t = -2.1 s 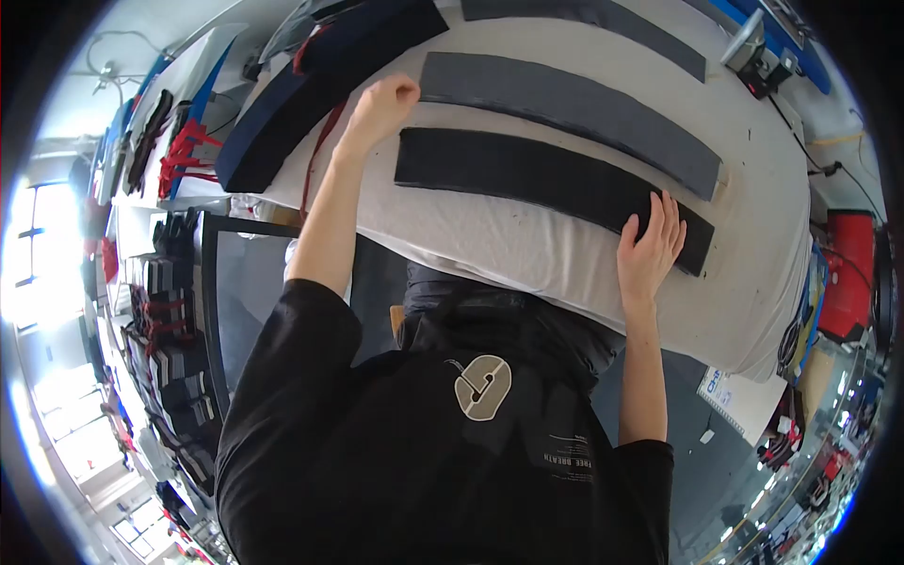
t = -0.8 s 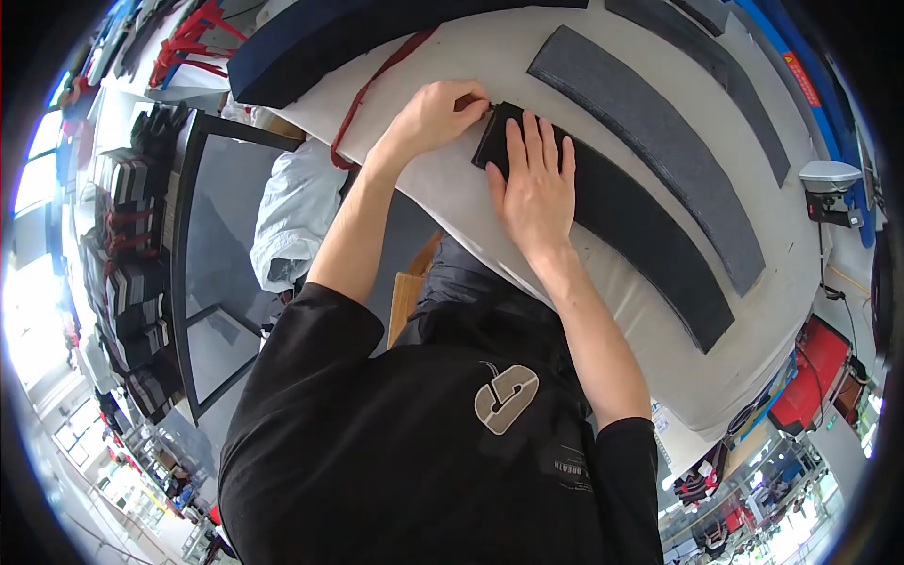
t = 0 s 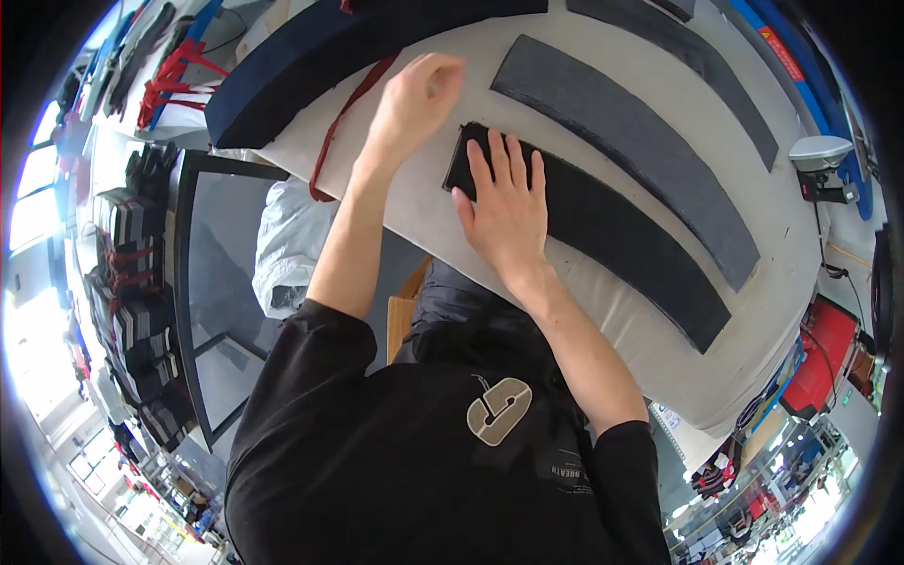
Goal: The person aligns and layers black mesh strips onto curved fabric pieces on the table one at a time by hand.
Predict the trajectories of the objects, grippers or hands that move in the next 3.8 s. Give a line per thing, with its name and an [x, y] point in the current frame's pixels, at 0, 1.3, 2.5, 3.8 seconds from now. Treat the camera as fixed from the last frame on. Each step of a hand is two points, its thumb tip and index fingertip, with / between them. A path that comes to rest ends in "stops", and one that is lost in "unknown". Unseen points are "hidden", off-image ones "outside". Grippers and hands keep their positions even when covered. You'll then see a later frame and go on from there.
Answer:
gray fabric strip: [643, 137] [643, 137] [643, 137] [656, 159]
left hand: [453, 82]/[454, 68] [487, 158]/[473, 151] [442, 108]/[437, 107] [592, 128]/[605, 111]
right hand: [463, 191]/[478, 144] [508, 206]/[519, 152] [570, 179]/[592, 148] [599, 113]/[577, 103]

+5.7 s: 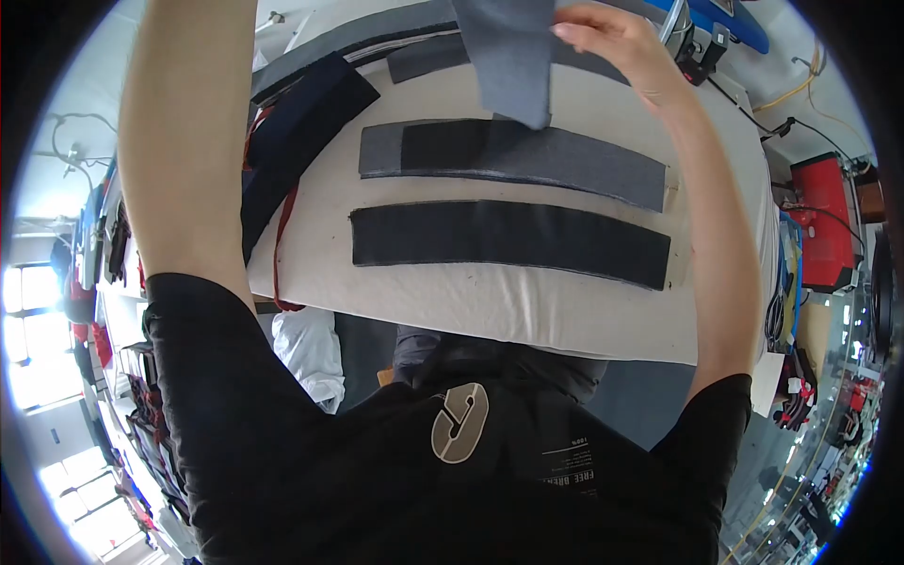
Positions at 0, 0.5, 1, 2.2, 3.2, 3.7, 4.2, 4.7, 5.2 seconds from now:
gray fabric strip: hidden hidden [509, 210] [506, 236] [517, 239] [557, 244] [517, 221] [497, 225] [502, 230]

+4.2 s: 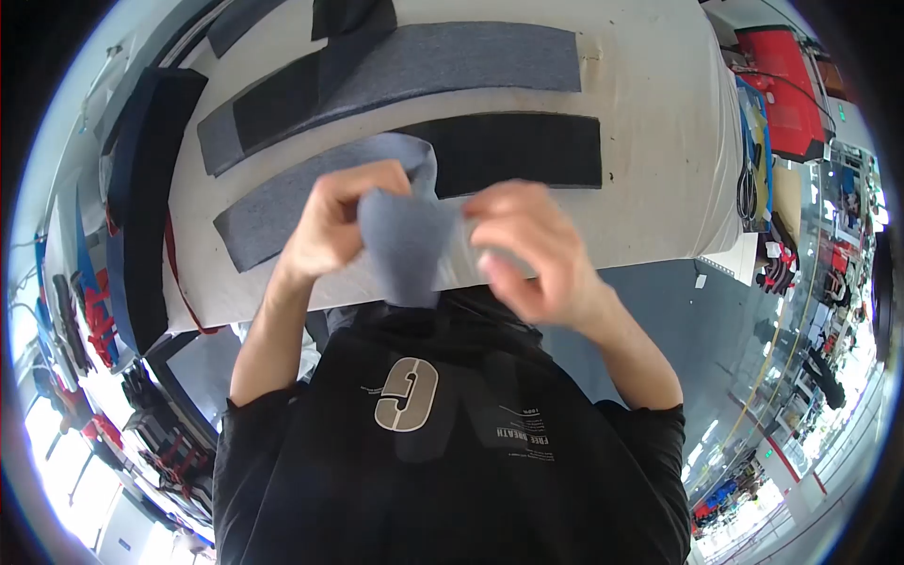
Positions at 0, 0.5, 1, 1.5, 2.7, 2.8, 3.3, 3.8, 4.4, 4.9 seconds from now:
gray fabric strip: [381, 158] [370, 164] [380, 166] [359, 167] [411, 167] [412, 167] [381, 170] stops
black mesh strip: [332, 64] [332, 64] [332, 64] [332, 64] [332, 64] [332, 64] [332, 64] [350, 58] [544, 31] [659, 95]
left hand: [387, 220]/[402, 212] [281, 171]/[313, 150] [305, 172]/[332, 145] [433, 199]/[451, 142] [376, 179]/[384, 167] [377, 179]/[384, 167] [299, 145]/[303, 133] [246, 123]/[233, 123] [330, 223]/outside [579, 252]/[589, 178]
right hand: [494, 245]/[488, 227] [551, 198]/[547, 170] [574, 178]/[579, 147] [438, 207]/[456, 124] [586, 151]/[580, 109] [585, 149]/[582, 112] [616, 136]/[619, 112] [532, 114]/[529, 75] [371, 121]/[350, 59] unknown

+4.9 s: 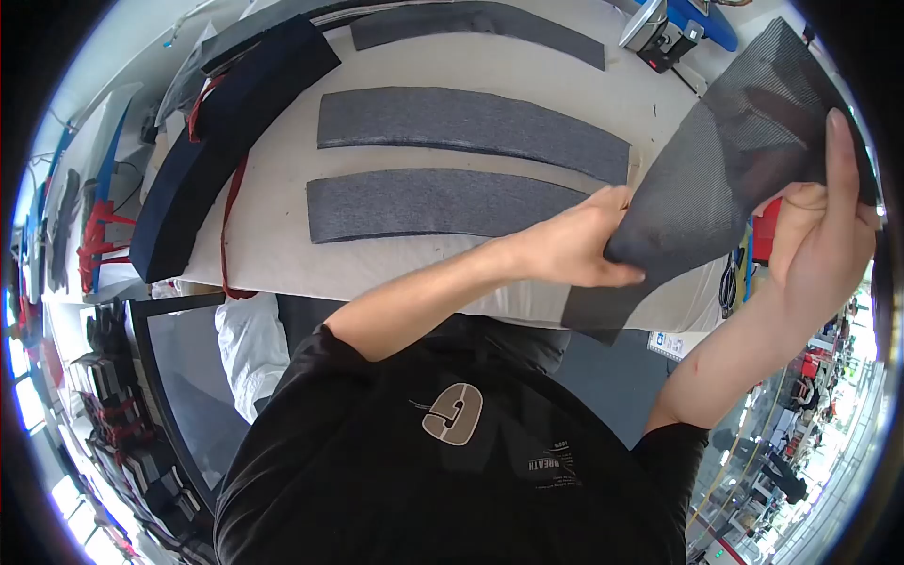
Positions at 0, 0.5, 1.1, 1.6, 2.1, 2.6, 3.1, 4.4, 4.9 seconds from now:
black mesh strip: [692, 191] [570, 217] [467, 199] [473, 204] [474, 205] [477, 205] [469, 205] stops
gray fabric strip: [477, 121] [477, 121] [477, 121] [477, 121] [477, 121] [477, 121] [477, 121] [479, 123] [496, 118]
left hand: [641, 272]/[651, 230] [403, 245]/[403, 237] [318, 195]/[312, 202] [315, 196]/[307, 209] [310, 193]/[304, 208] [311, 190]/[304, 207] [303, 191]/[300, 197] [322, 120]/[321, 114] [385, 102]/[388, 57]

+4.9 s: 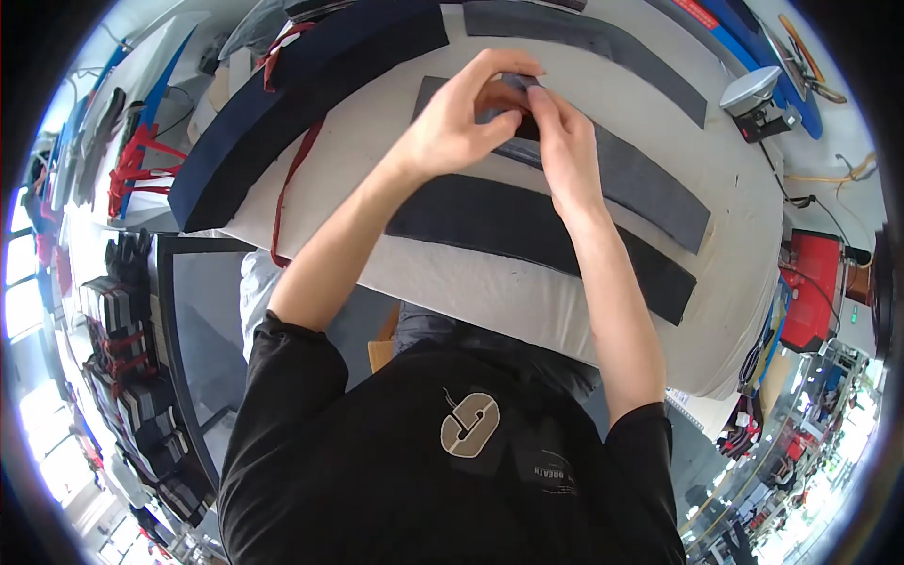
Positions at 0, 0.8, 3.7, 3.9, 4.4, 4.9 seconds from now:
gray fabric strip: [600, 153] [616, 166] [837, 127] [644, 154] [575, 233] [573, 232]
black mesh strip: [528, 127] [538, 142] [631, 131] stops
left hand: [515, 114]/[531, 66] [545, 129]/[546, 116] outside [403, 66]/[406, 58] [392, 189]/[387, 201] [394, 187]/[386, 202]
right hand: [533, 95]/[517, 98] [567, 121]/[542, 115] [863, 192]/[841, 160] [826, 269]/[820, 250] [722, 278]/[722, 285] [705, 266]/[702, 269]

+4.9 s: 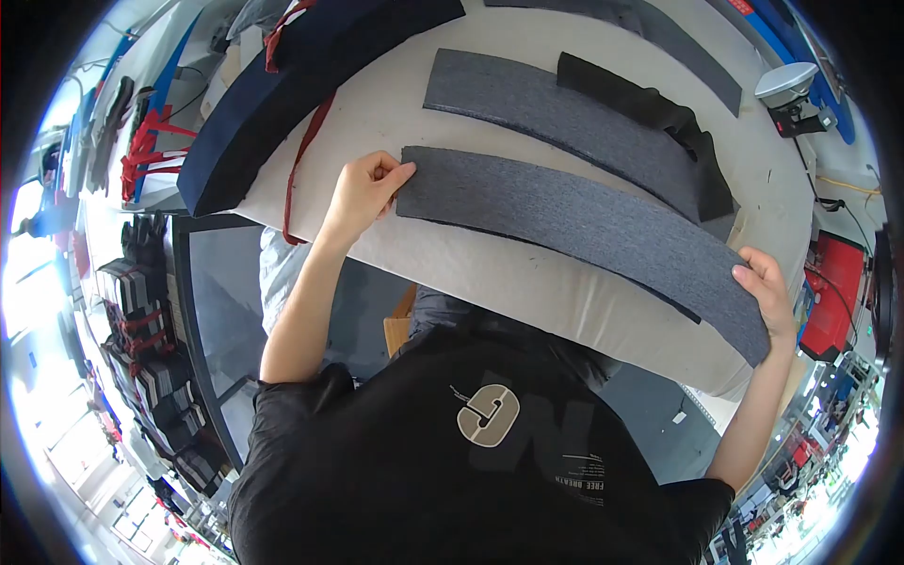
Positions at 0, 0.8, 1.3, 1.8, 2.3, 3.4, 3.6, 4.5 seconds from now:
gray fabric strip: [600, 223] [594, 225] [602, 228] [609, 232] [626, 243] stops
black mesh strip: [661, 113] [661, 113] [661, 113] [661, 113] [661, 113] [666, 111] [711, 138] [753, 333]
left hand: [410, 167]/[402, 182] [413, 167]/[402, 181] [412, 163]/[400, 180] [411, 161]/[400, 179] [536, 225]/[543, 209] [601, 59]/[585, 18] [739, 175]/[765, 129] [660, 346]/[658, 333]
right hand: [735, 270]/[732, 272] [699, 276]/[710, 277] [703, 272]/[708, 278] [709, 285]/[711, 291] [698, 278]/[707, 269] [663, 272]/[690, 255] [694, 234]/[761, 218] unknown

